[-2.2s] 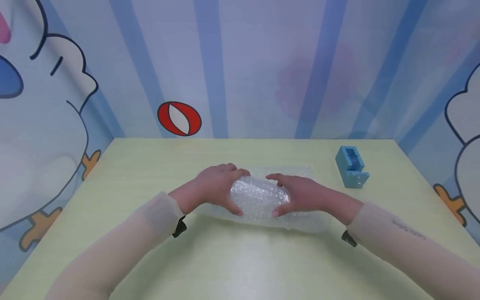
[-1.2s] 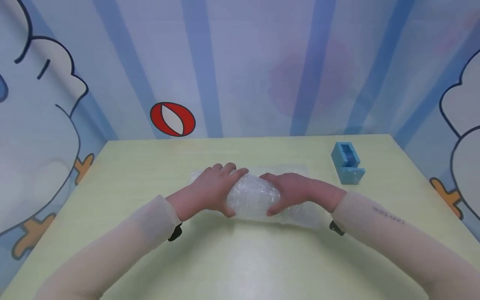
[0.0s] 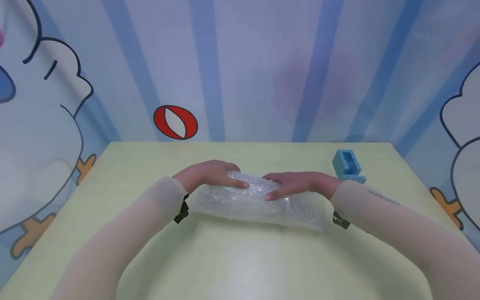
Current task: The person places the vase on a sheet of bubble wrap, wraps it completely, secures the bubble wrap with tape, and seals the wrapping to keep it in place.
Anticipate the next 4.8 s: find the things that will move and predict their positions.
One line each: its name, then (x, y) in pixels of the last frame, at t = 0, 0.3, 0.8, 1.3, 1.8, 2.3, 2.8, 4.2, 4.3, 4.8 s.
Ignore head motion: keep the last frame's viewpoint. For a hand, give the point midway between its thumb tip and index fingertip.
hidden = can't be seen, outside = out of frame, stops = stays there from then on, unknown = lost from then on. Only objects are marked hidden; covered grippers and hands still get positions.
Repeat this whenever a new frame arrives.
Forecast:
vase wrapped in bubble wrap: (255, 200) (255, 200) (252, 198) (254, 195) (253, 191) (254, 188) (253, 190) (253, 183) stops
left hand: (243, 176) (243, 175) (243, 175) (242, 173) (236, 184) (238, 180) (238, 182) (239, 176) stops
right hand: (259, 186) (259, 187) (261, 197) (262, 191) (262, 184) (261, 181) (262, 184) (265, 180) (265, 182) (263, 184)

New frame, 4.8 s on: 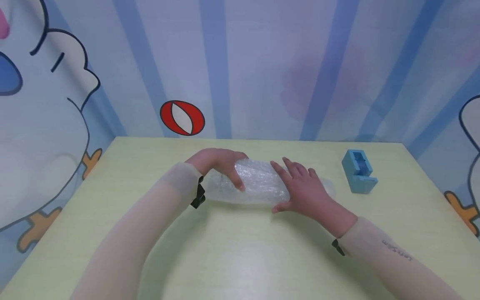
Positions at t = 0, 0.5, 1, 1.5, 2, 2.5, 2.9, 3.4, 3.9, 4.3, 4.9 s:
vase wrapped in bubble wrap: (261, 182) (261, 182) (261, 180) (260, 178) (262, 176) (261, 174) (261, 173) (260, 171) stops
right hand: (271, 184) (269, 184) (271, 181) (272, 178) (272, 175) (272, 172) (272, 169) (271, 167) (271, 165) (271, 164) (271, 157)

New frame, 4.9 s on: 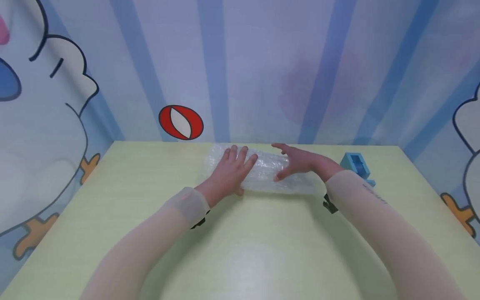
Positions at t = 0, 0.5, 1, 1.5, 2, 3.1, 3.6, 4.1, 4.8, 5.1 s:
vase wrapped in bubble wrap: (261, 172) (260, 183) (260, 190) (262, 188) (261, 187) (258, 175) stops
left hand: (249, 173) (247, 180) (246, 183) (249, 178) (249, 177) (249, 163) (244, 175) stops
right hand: (269, 160) (272, 182) (269, 197) (268, 194) (267, 190) (268, 174) (268, 171) (268, 170) (271, 167) (275, 166)

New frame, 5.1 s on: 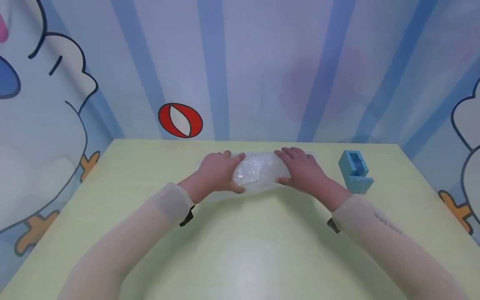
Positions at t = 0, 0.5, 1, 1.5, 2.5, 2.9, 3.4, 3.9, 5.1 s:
right hand: (274, 164) (276, 171) (283, 163) (285, 161) (279, 171) (278, 177) (278, 174) (278, 171) (281, 165)

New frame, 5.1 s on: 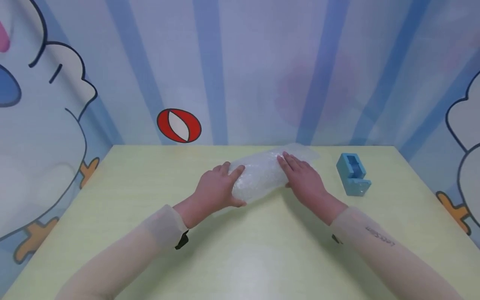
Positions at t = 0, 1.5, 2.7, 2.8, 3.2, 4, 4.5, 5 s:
vase wrapped in bubble wrap: (260, 175) (255, 180) (249, 186) stops
left hand: (243, 183) (250, 182) (246, 181) (246, 180) (251, 171) (249, 174) (254, 168) (255, 171)
right hand: (280, 169) (271, 157) (257, 154) (257, 154) (254, 152) (253, 153) (257, 153) (262, 163)

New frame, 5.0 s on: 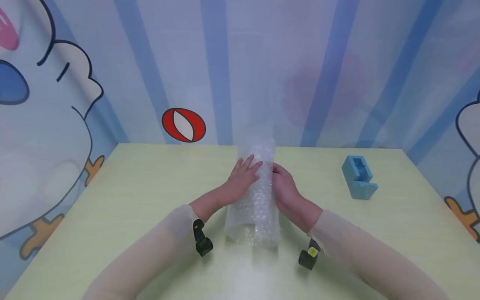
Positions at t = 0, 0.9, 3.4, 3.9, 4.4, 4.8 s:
piece of clear tape: hidden hidden hidden (365, 189) (363, 192) (326, 182)

